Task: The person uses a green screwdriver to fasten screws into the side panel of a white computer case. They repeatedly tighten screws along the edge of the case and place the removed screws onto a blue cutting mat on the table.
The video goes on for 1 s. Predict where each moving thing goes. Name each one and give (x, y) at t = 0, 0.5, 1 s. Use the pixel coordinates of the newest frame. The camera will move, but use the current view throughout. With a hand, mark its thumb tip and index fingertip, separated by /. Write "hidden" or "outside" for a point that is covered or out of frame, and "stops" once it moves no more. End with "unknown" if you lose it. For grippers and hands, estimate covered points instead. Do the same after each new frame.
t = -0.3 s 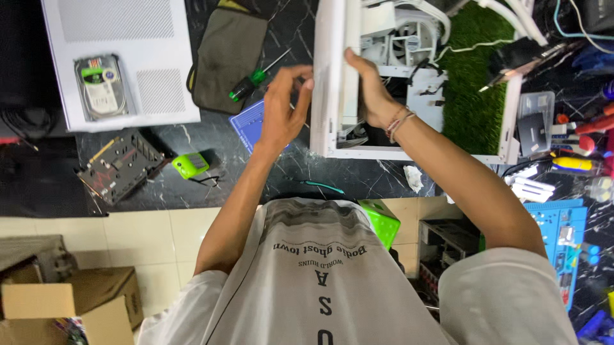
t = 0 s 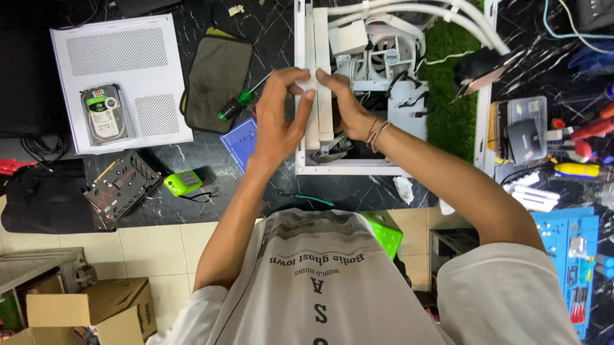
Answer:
white liquid cooler radiator with fans: (319, 79) (345, 84) (354, 84)
left hand: (310, 90)/(308, 76) (348, 95)/(343, 75) (376, 82)/(313, 76)
right hand: (319, 69)/(320, 85) (339, 72)/(332, 86) (368, 78)/(362, 91)

